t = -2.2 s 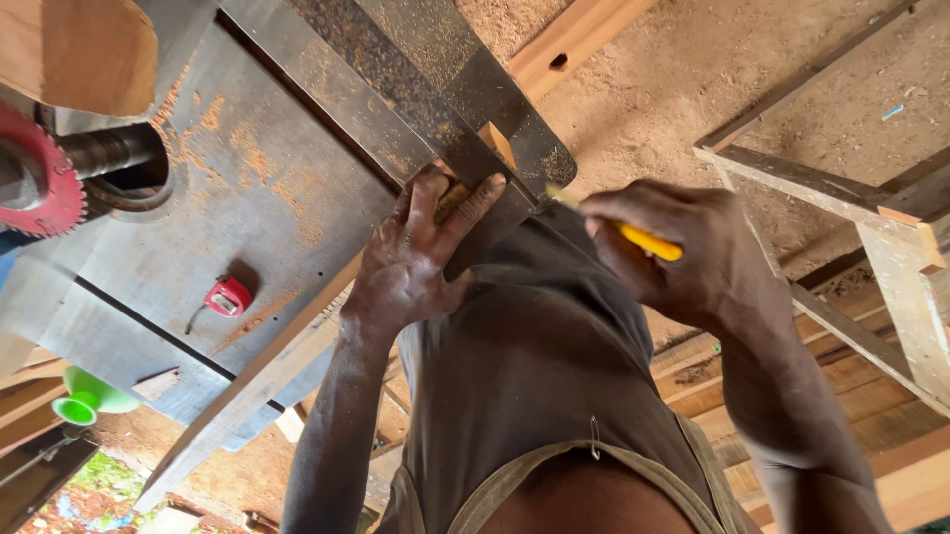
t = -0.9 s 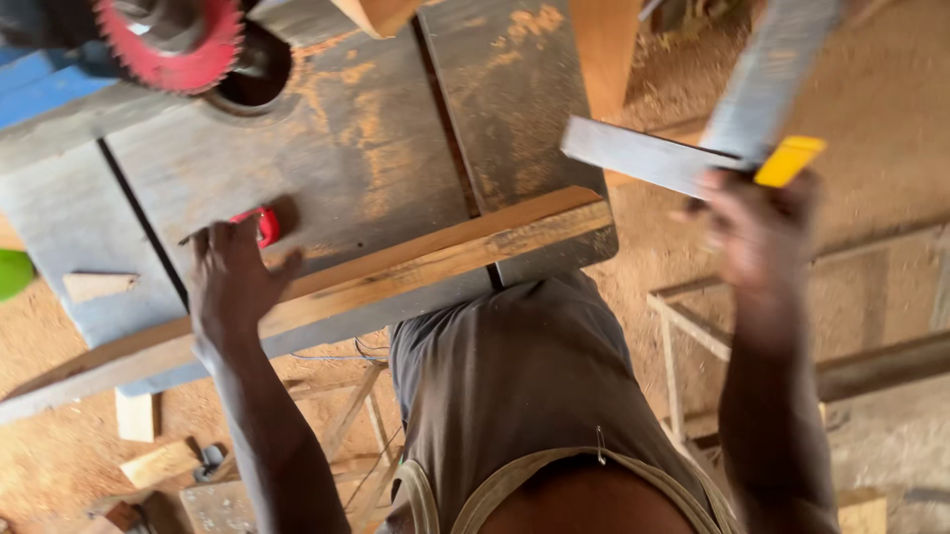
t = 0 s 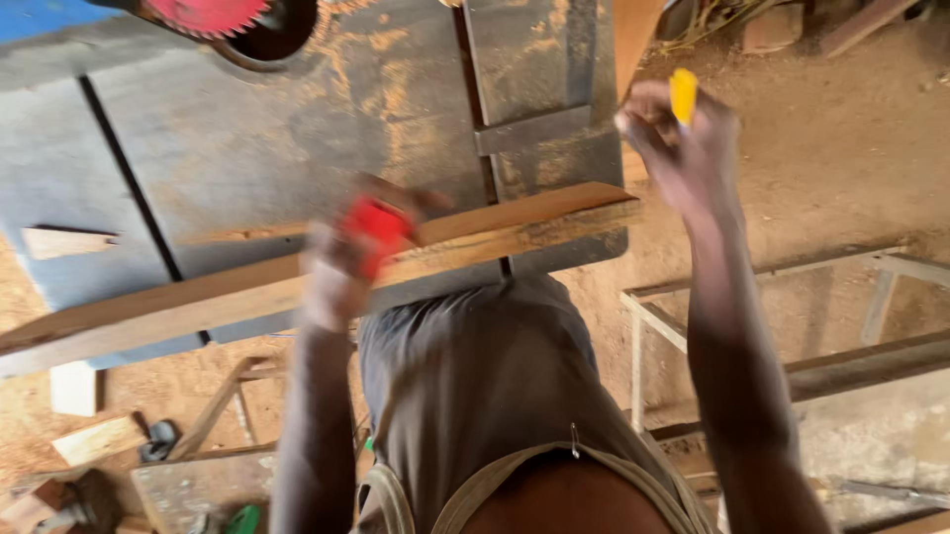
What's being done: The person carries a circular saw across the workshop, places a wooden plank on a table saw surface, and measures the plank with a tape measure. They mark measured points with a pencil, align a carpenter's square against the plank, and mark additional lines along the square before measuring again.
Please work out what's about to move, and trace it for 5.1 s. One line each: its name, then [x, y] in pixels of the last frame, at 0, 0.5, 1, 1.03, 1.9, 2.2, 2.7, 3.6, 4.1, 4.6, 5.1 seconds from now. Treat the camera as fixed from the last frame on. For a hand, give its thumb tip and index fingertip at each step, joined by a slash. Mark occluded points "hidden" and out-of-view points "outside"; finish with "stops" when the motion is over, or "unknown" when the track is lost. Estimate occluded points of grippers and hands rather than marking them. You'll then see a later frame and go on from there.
yellow pen: [683, 104] [936, 210] [863, 205] [859, 205] [707, 221] [701, 223] [701, 226] [638, 276] [633, 275] [634, 275] [643, 276]
red tape measure: [377, 225] [401, 261] [437, 274] [443, 273] [452, 285] [451, 298] [443, 304] [450, 274] stops
left hand: [376, 228]/[404, 212] [414, 266]/[416, 235] [447, 259]/[450, 252] [450, 258]/[453, 251] [448, 272]/[449, 260] [447, 273]/[449, 260] [438, 278]/[441, 262] [467, 260]/[466, 257] stops
right hand: [616, 131]/[622, 120] [815, 234]/[824, 226] unknown

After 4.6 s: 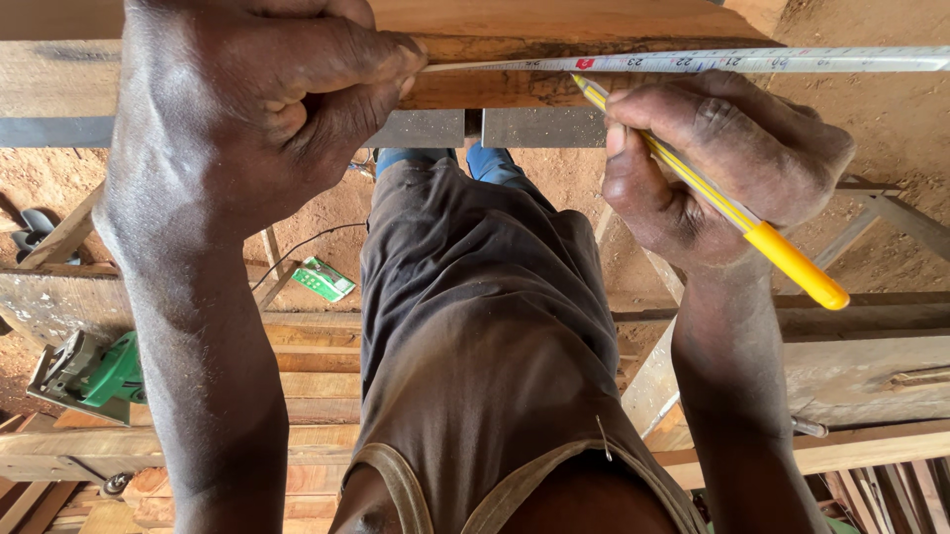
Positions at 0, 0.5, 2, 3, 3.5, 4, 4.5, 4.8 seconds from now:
yellow pen: [710, 191] [717, 195] [784, 138] hidden hidden [816, 155] [827, 192] [797, 186]
red tape measure: [330, 96] [328, 98] [306, 138] [323, 142] [332, 144] [330, 151] [326, 161] [319, 165]
left hand: [385, 79]/[381, 70] [387, 77]/[382, 69] [347, 79]/[320, 52] unknown
right hand: [620, 133]/[622, 96] [622, 157]/[630, 105] [739, 70]/[742, 42] unknown

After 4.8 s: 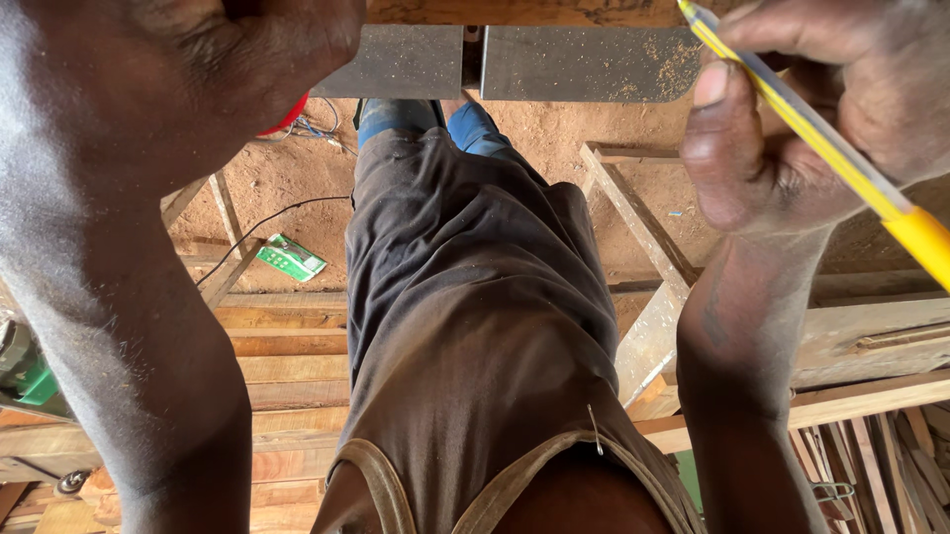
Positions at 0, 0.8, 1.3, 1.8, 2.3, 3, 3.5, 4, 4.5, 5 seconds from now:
yellow pen: [831, 151] [832, 127] [836, 129] [856, 254] outside outside [626, 168] [612, 176] [592, 235] [608, 212]
metal carpenter's square: hidden hidden hidden hidden outside outside outside outside outside [544, 3]
red tape measure: [288, 116] [283, 112] [282, 108] outside outside outside stops
left hand: [320, 64]/[289, 54] [322, 60]/[289, 53] [321, 53]/[287, 51] outside outside [661, 379]/[798, 249] [463, 231]/[492, 99] [426, 171]/[560, 86] [441, 185]/[531, 175] [451, 186]/[567, 154]
right hand: [729, 59]/[736, 30] [719, 53]/[724, 33] [731, 47]/[739, 22] [899, 208]/[818, 181] outside outside [541, 159]/[530, 172] [549, 155]/[546, 111] [516, 231]/[522, 207] [539, 209]/[548, 172]

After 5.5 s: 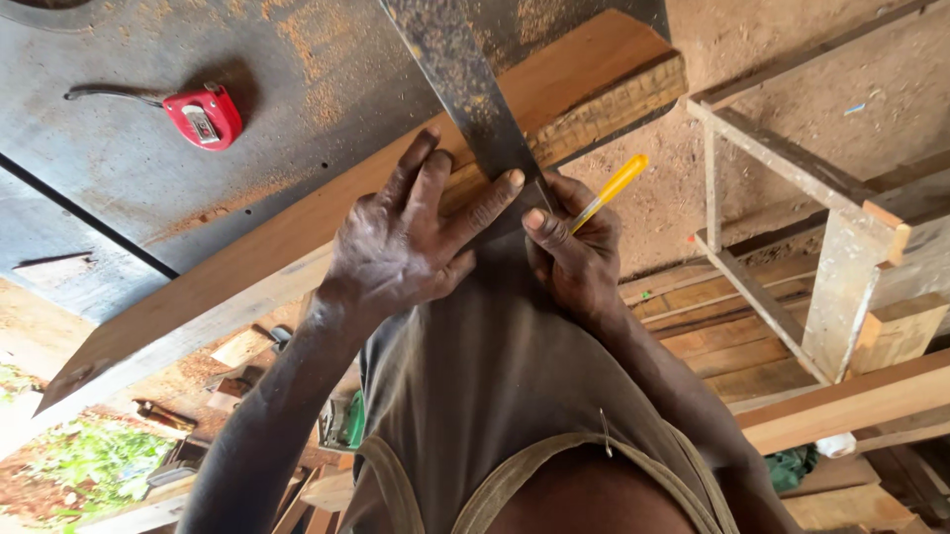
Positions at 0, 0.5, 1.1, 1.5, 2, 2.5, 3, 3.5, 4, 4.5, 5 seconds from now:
yellow pen: [600, 200] [594, 200] [691, 257] [618, 244] [624, 263] [707, 240] [676, 238] [634, 234] [638, 242] [622, 213] [613, 167]
metal carpenter's square: [475, 104] [470, 108] [472, 101] [472, 102] [471, 98] [485, 102] [483, 99] [485, 101] [484, 94] [486, 82] [505, 46]
left hand: [467, 244]/[520, 179] [462, 246]/[514, 179] [463, 264]/[512, 184] [464, 261]/[515, 180] [464, 257]/[516, 181] [475, 254]/[527, 175] [476, 258]/[530, 174] [480, 255]/[532, 174] [480, 255]/[530, 174] [481, 246]/[531, 164] [315, 296]/[365, 219]
right hand: [533, 210]/[525, 171] [529, 214]/[520, 175] [641, 213]/[623, 191] [576, 210]/[568, 188] [587, 219]/[577, 210] [682, 197]/[691, 166] [648, 196]/[644, 171] [595, 198]/[591, 179] [596, 203]/[591, 188] [581, 178]/[575, 156] [563, 185]/[571, 197]

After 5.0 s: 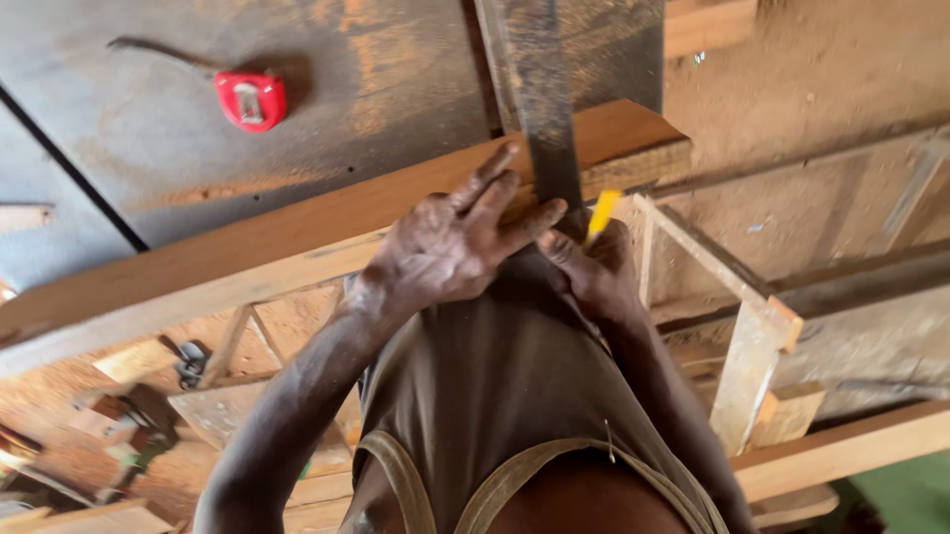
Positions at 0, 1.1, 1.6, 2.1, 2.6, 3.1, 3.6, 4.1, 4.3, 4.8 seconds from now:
yellow pen: [595, 230] [929, 203] [829, 165] [633, 89] outside outside outside outside outside outside
metal carpenter's square: [545, 111] [821, 206] [788, 82] [313, 58] [463, 46] [457, 0] outside outside outside outside
red tape measure: [251, 101] [251, 101] [251, 101] [251, 101] [251, 101] [276, 98] [288, 92] [251, 78] stops
long wooden plank: [341, 234] [298, 257] [303, 256] [240, 261] [296, 239] stops
left hand: [357, 284]/[443, 217] [357, 287]/[363, 246] [350, 263]/[358, 225] [334, 234]/[334, 201] [328, 241]/[276, 146] [310, 156]/[284, 87] [303, 128]/[271, 55] [286, 147]/[230, 67] [289, 237]/[232, 207] [377, 329]/[356, 320]
right hand: [551, 238]/[556, 249] [913, 205]/[853, 215] outside [551, 87]/[555, 97] [620, 24]/[629, 11] outside/[592, 10] outside outside outside outside

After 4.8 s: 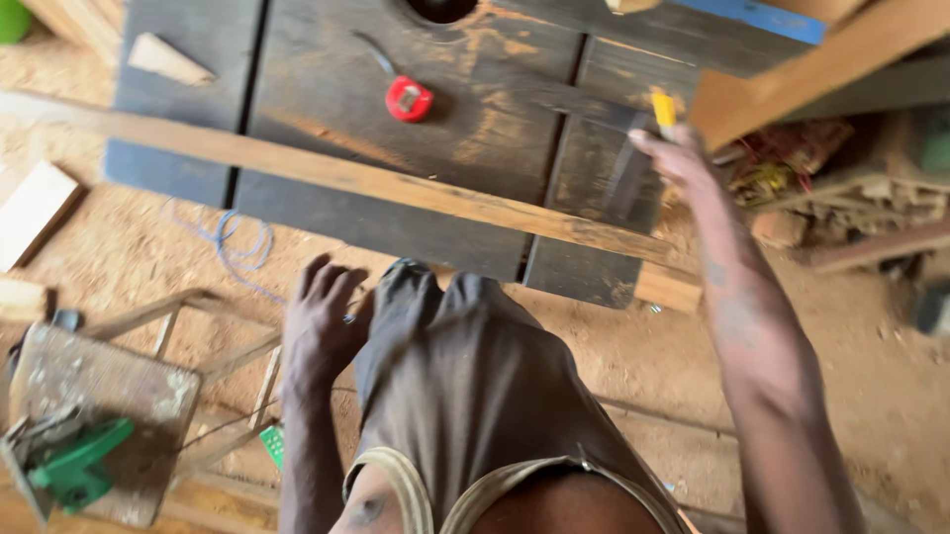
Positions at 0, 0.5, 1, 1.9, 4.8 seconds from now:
yellow pen: [665, 116] [691, 145] [802, 337] [456, 261] [748, 327]
metal carpenter's square: [594, 107] [607, 112] [569, 117] stops
red tape measure: [408, 99] [408, 99] [421, 134] [387, 268] [380, 282]
left hand: [371, 294]/[365, 272] [420, 166]/[415, 140] [413, 155]/[431, 113] [402, 302]/[409, 244] unknown
right hand: [630, 136]/[646, 140] [649, 155]/[665, 153] [763, 309]/[766, 308] [414, 303]/[430, 291] [699, 312]/[713, 306]

